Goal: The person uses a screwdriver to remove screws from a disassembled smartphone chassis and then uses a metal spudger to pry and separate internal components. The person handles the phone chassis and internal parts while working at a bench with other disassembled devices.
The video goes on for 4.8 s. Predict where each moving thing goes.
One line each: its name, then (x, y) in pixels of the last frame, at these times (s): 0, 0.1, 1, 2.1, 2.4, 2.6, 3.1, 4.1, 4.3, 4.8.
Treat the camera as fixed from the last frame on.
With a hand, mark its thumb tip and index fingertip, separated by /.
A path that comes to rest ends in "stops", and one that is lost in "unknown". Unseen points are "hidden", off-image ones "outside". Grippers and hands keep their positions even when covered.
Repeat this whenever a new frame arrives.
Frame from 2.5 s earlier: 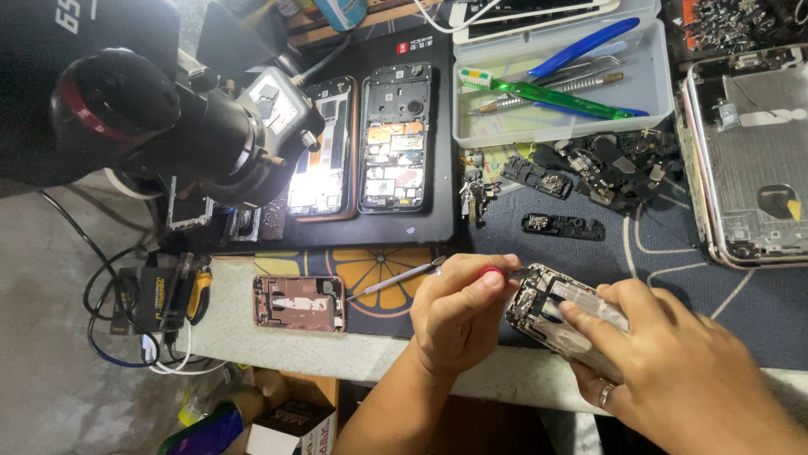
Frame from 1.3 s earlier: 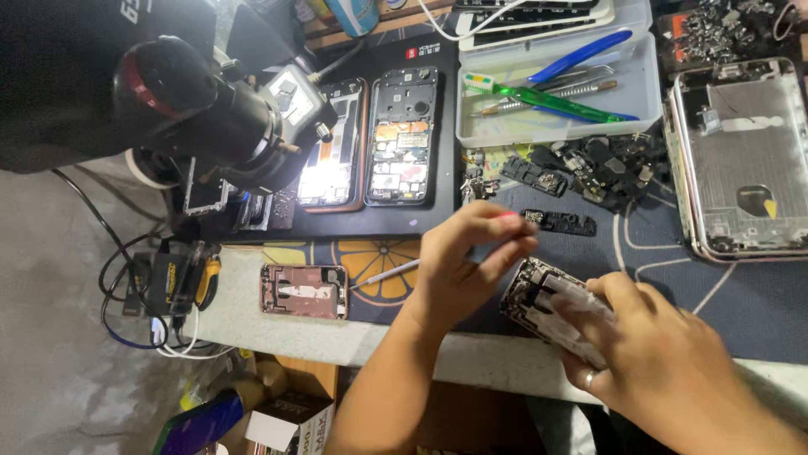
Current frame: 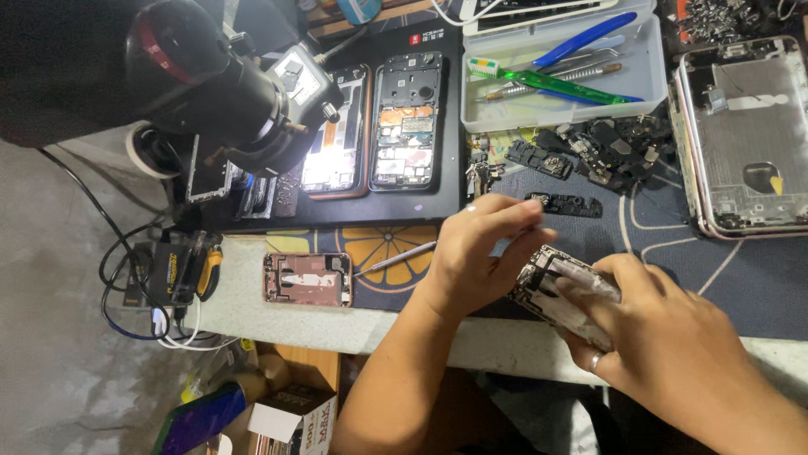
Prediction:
left hand: (551, 233)/(538, 197) (549, 238)/(533, 199) (532, 226)/(498, 194) (541, 241)/(511, 213) (537, 236)/(513, 213) (528, 231)/(509, 210) (532, 230)/(511, 213) (543, 240)/(529, 215) (540, 243)/(534, 210) (538, 252)/(532, 215)
right hand: (585, 357)/(583, 299) (587, 356)/(582, 295) (585, 356)/(573, 295) (581, 354)/(571, 294) (581, 353)/(570, 291) (585, 355)/(569, 289) (580, 356)/(569, 290) (580, 355)/(569, 292) (579, 358)/(571, 293) (579, 360)/(575, 304)

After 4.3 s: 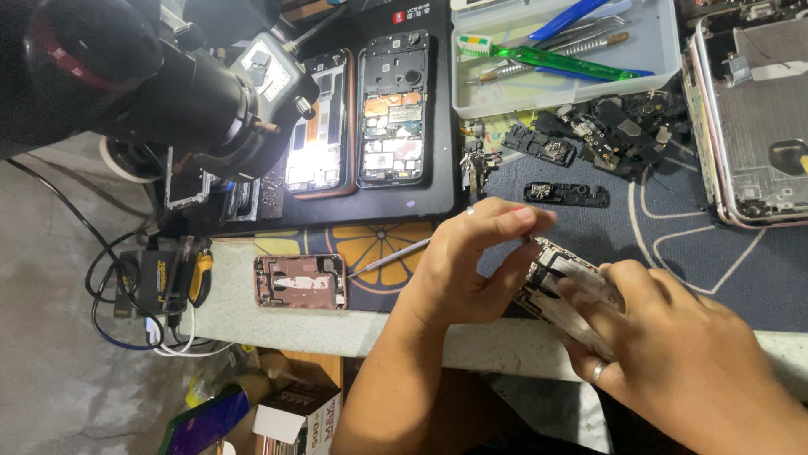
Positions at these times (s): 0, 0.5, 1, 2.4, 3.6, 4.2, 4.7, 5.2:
red-capped precision screwdriver: (528, 235) (527, 234) (506, 243) (483, 244) (506, 255) (496, 263) (504, 256) (509, 255)
gold smartphone chassis: (581, 298) (579, 298) (575, 299) (572, 303) (578, 297) (620, 280) (614, 275) (613, 277)
left hand: (535, 244)/(524, 213) (532, 253)/(523, 217) (524, 251)/(490, 228) (497, 247)/(449, 228) (511, 257)/(495, 252) (503, 269)/(452, 261) (512, 263)/(471, 252) (518, 262)/(475, 251)
right hand: (581, 359)/(572, 289) (581, 361)/(576, 301) (577, 364)/(566, 292) (576, 357)/(569, 291) (580, 362)/(567, 289) (609, 325)/(623, 266) stops

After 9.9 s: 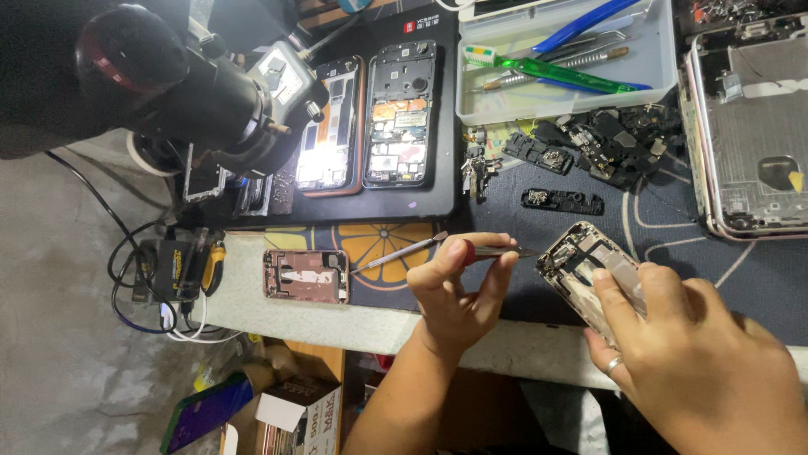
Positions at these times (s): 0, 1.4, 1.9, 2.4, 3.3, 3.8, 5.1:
red-capped precision screwdriver: (492, 252) (448, 255) (445, 261) (441, 270) (473, 276) (472, 275) (486, 273)
gold smartphone chassis: (602, 289) (567, 315) (567, 315) (567, 310) (573, 308) (574, 310) (579, 312)
left hand: (511, 253)/(458, 243) (463, 261)/(399, 260) (462, 266)/(396, 263) (456, 270)/(395, 269) (488, 272)/(440, 267) (490, 270)/(444, 265) (509, 272)/(461, 253)
right hand: (600, 334)/(612, 275) (552, 243)/(554, 228) (539, 217)/(538, 196) (576, 363)/(564, 283) (577, 362)/(573, 288) (578, 366)/(573, 289) (583, 378)/(574, 289)

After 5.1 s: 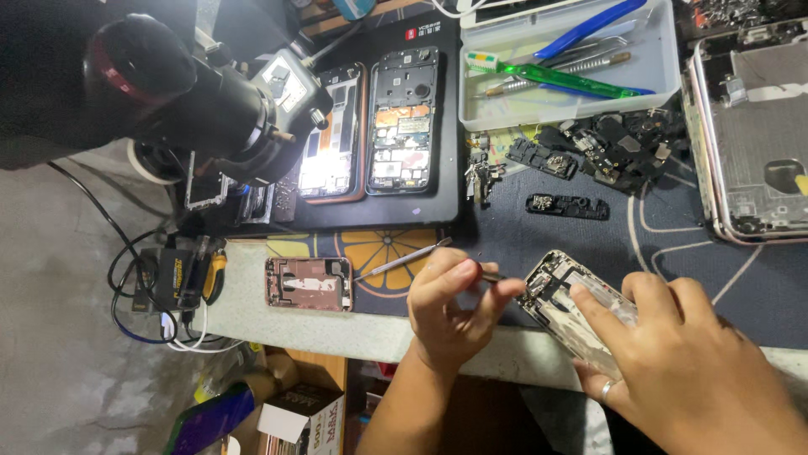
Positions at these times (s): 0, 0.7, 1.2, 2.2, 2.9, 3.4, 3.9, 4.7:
red-capped precision screwdriver: (492, 278) (492, 279) (495, 277) (462, 267) (458, 270) (456, 268) (456, 278) (482, 281)
left hand: (515, 277)/(468, 258) (515, 279)/(473, 265) (514, 277)/(469, 260) (475, 271)/(418, 266) (472, 276)/(408, 277) (470, 273)/(407, 274) (467, 280)/(415, 277) (495, 277)/(452, 274)
right hand: (590, 383)/(578, 293) (593, 382)/(577, 297) (592, 380)/(581, 298) (570, 353)/(572, 281) (548, 222)/(551, 211) (555, 213)/(562, 205) (586, 377)/(571, 290) (592, 376)/(586, 295)

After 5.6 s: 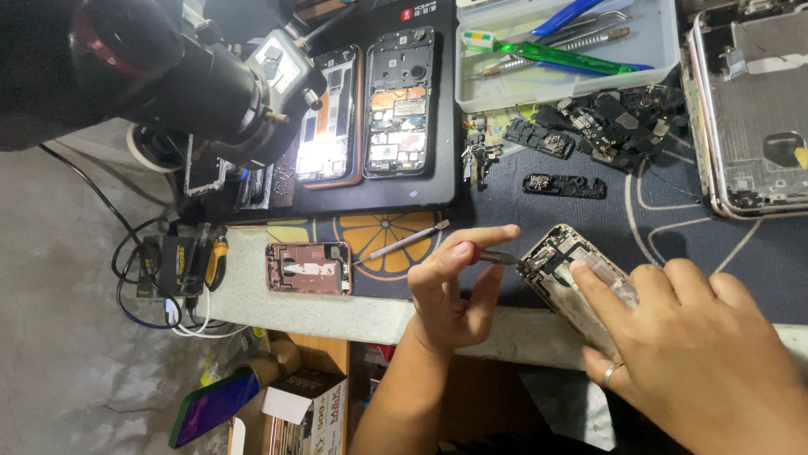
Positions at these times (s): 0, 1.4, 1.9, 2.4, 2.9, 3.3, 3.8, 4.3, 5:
red-capped precision screwdriver: (494, 257) (492, 254) (494, 257) (499, 256) (483, 256) (466, 257) (450, 249) (462, 249) (471, 248)
left hand: (497, 269)/(460, 252) (501, 264)/(462, 250) (504, 262)/(462, 248) (515, 264)/(472, 242) (502, 260)/(453, 245) (490, 264)/(423, 246) (477, 254)/(403, 247) (486, 254)/(418, 247) (490, 251)/(430, 243)
right hand: (596, 362)/(587, 274) (592, 364)/(588, 275) (592, 362)/(587, 274) (593, 363)/(583, 276) (597, 358)/(588, 277) (564, 328)/(569, 261) (552, 253)/(549, 236) (539, 202)/(535, 167) (599, 361)/(565, 272)

